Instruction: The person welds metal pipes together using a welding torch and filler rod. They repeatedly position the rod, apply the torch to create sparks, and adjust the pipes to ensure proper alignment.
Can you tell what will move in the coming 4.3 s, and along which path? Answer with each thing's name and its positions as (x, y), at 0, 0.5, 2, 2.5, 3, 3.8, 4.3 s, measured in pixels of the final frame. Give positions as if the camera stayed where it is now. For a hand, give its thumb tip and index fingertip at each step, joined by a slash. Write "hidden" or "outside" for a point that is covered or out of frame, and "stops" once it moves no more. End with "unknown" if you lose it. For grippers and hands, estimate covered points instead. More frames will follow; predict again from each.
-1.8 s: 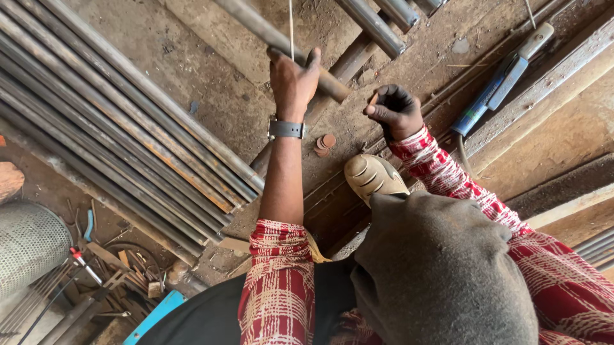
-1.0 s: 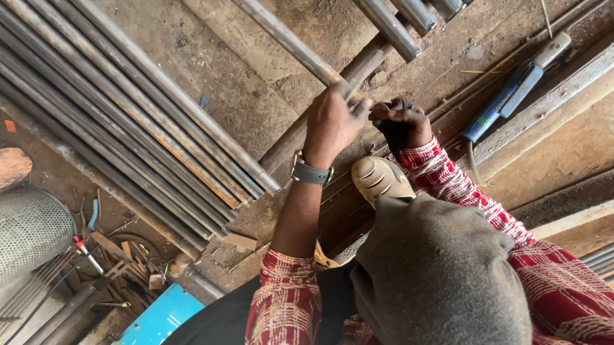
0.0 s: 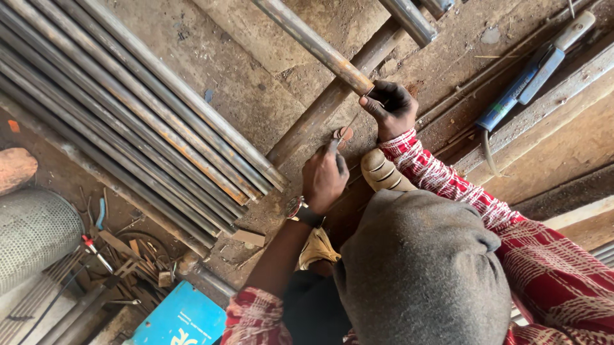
blue welding electrode holder: (534, 72) (534, 72) (534, 72) (537, 73) (602, 186) (518, 235) (514, 232)
thin filler rod: (341, 137) (356, 122) stops
left hand: (337, 157)/(335, 144) (355, 132)/(355, 128) (360, 127)/(361, 125) (359, 129)/(360, 131) (360, 128)/(362, 133) (358, 129)/(358, 131) (357, 130)/(359, 135)
right hand: (364, 100)/(373, 86) (367, 98)/(375, 83) (372, 92)/(380, 79) (550, 70)/(577, 82) (592, 172)/outside (499, 254)/(536, 221) (490, 256)/(546, 208)

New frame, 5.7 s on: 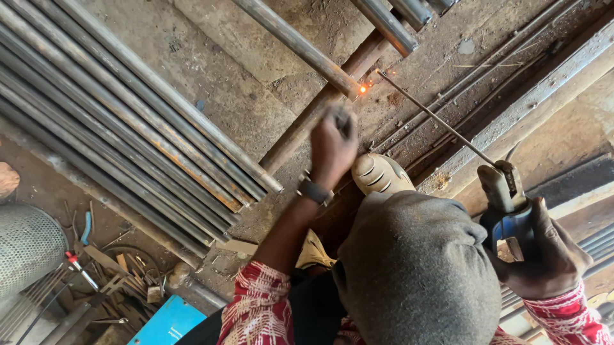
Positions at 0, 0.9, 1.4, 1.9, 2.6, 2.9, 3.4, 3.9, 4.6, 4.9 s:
steel pipe with rusty end: (301, 46) (319, 32) (321, 31) (319, 31) (319, 31) (317, 28) (316, 17) (343, 30) (407, 5) (407, 5)
grey steel pipe: (169, 94) (169, 94) (169, 94) (169, 94) (169, 94) (169, 94) (169, 94) (169, 94) (169, 94) (150, 202)
blue welding electrode holder: (508, 217) (500, 214) (492, 209) (491, 207) (490, 206) (495, 208) (536, 149) (478, 95) (489, 82) (489, 82)
thin filler rod: hidden (295, 30) (295, 29) (295, 31) (295, 29) (294, 27) (304, 16) (248, 89) (177, 182) (187, 170)
left hand: (348, 113)/(346, 116) (321, 16)/(287, 15) (322, 17)/(285, 13) (321, 16)/(284, 12) (323, 15)/(286, 10) (324, 15)/(290, 13) (319, 1)/(314, 14) outside/(288, 7) (209, 163)/(179, 146) (227, 139)/(195, 129)
right hand: (484, 242)/(544, 196) (482, 243)/(538, 189) (482, 237)/(528, 186) (480, 238)/(524, 184) (478, 229)/(520, 183) (476, 232)/(533, 183) (515, 157)/(555, 131) (490, 85)/(490, 80) (324, 161)/(312, 156) (330, 148)/(334, 144)

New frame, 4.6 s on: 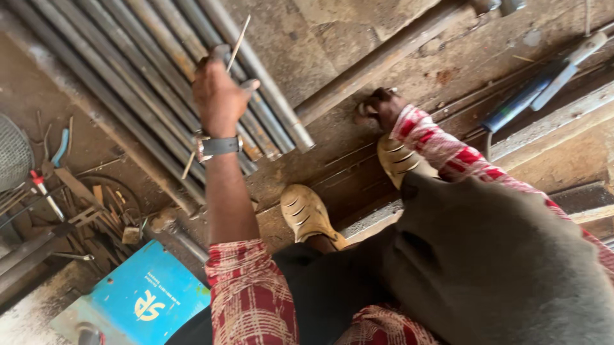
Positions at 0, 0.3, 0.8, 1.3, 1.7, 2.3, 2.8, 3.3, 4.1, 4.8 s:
grey steel pipe: (259, 73) (287, 68) (359, 27) outside outside outside stops
blue welding electrode holder: (545, 84) (545, 84) (545, 84) (545, 84) (545, 84) (545, 84) (545, 84) (545, 84) (608, 183) (524, 211)
thin filler rod: (217, 96) (229, 83) (319, 50) outside outside (450, 68) (467, 64) (471, 65) stops
small rusty metal disc: hidden (395, 103) (484, 115) (487, 72) (507, 40) (507, 21) (512, 24) (509, 22) hidden hidden
left hand: (257, 82)/(227, 51) (285, 57)/(250, 34) (367, 10)/(341, 5) outside outside (450, 78)/(449, 62) (466, 71)/(467, 60) (475, 68)/(473, 72) (472, 70)/(470, 79) (472, 71)/(474, 75)
right hand: (374, 115)/(363, 106) (392, 100)/(397, 96) (472, 115)/(482, 101) (492, 68)/(486, 65) (504, 44)/(512, 32) (501, 30)/(514, 13) (503, 30)/(516, 14) (524, 23)/(532, 15) outside (579, 248)/outside

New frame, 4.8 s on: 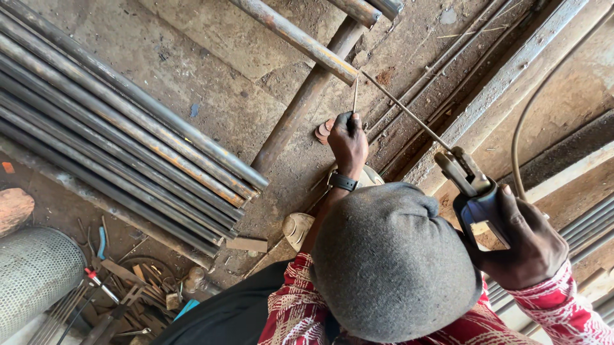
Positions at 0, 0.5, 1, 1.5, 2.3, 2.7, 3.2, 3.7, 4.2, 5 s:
grey steel pipe: (299, 39) (299, 39) (299, 39) (299, 39) (299, 39) (297, 41) (314, 31) (317, 28) (310, 22) (318, 26)
blue welding electrode holder: (477, 201) (473, 195) (472, 193) (472, 194) (478, 190) (489, 189) (480, 194) (470, 190) (468, 192) (475, 190)
thin filler rod: (353, 113) (354, 112) (354, 115) (355, 113) (353, 111) (285, 81) (304, 74) stops
left hand: (354, 114)/(359, 115) (355, 114)/(359, 117) (355, 115)/(359, 117) (357, 118)/(359, 120) (353, 107)/(356, 113) (285, 33)/(281, 37) (307, 2)/(293, 25) outside/(291, 19) outside/(281, 15) outside/(289, 19)
right hand: (464, 242)/(506, 183) (463, 242)/(500, 182) (458, 237)/(494, 178) (456, 234)/(496, 181) (463, 236)/(509, 177) (466, 230)/(517, 175) (454, 229)/(508, 176) (448, 231)/(498, 178) (444, 224)/(473, 178) (445, 226)/(502, 175)

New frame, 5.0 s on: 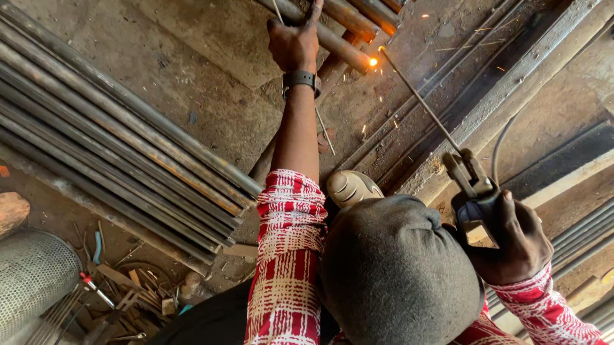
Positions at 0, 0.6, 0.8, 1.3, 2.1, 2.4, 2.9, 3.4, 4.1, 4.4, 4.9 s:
grey steel pipe: (320, 34) (316, 37) (318, 37) (333, 34) (334, 28) (328, 30) (338, 26) (328, 35) (324, 32) (325, 33) (315, 37)
blue welding electrode holder: (477, 199) (484, 192) (485, 190) (479, 126) (439, 94) (434, 96) stops
thin filler rod: (305, 79) (300, 66) (291, 94) (319, 85) (310, 22) (338, 95) (437, 124) (466, 57) (468, 71) (493, 72) (453, 114)
left hand: (318, 5)/(292, 26) (302, 33)/(287, 34) (292, 74)/(295, 75) (317, 23)/(322, 44) (317, 15)/(319, 16) (347, 65)/(362, 76) (313, 1)/(316, 3) (309, 8)/(312, 14) (307, 10)/(310, 19) (307, 9)/(310, 19) (307, 11)/(300, 28)
right hand: (448, 236)/(507, 188) (452, 231)/(518, 182) (455, 228)/(522, 179) (481, 123)/(480, 119) (420, 99)/(448, 78) (375, 132)/(371, 115) (447, 121)/(443, 112) (471, 53)/(446, 52) (468, 63)/(447, 59) (450, 85)/(432, 82) (447, 118)/(441, 106)

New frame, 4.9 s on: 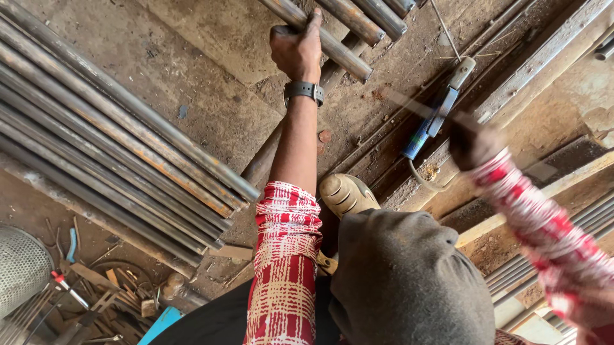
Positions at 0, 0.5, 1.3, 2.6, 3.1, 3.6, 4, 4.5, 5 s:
grey steel pipe: (321, 37) (323, 37) (311, 34) (312, 33) (332, 31) (365, 56) stops
blue-grey steel pipe: (130, 98) (130, 98) (130, 98) (130, 98) (130, 98) (130, 98) (130, 98) (130, 98) (212, 177)
blue welding electrode holder: (438, 108) (438, 108) (514, 211) (479, 196) (497, 150) (467, 98) (450, 98) stops
thin filler rod: (460, 125) (376, 167) (376, 167) (376, 167) (376, 167) (376, 167) (374, 172) (282, 180) (180, 189)
left hand: (314, 10)/(306, 27) (319, 9)/(309, 23) (314, 13)/(309, 22) (318, 10)/(310, 23) (318, 6)/(314, 17) (314, 35)/(299, 40) (338, 130)/(332, 139) (250, 151)/(254, 143) (217, 176)/(193, 176)
right hand: (449, 126)/(443, 114) (436, 123)/(454, 121) (477, 241)/(548, 203) (453, 236)/(514, 185) (472, 172)/(520, 141) (462, 109)/(494, 93) (355, 138)/(355, 128) (317, 145)/(312, 134) (322, 152)/(322, 142)

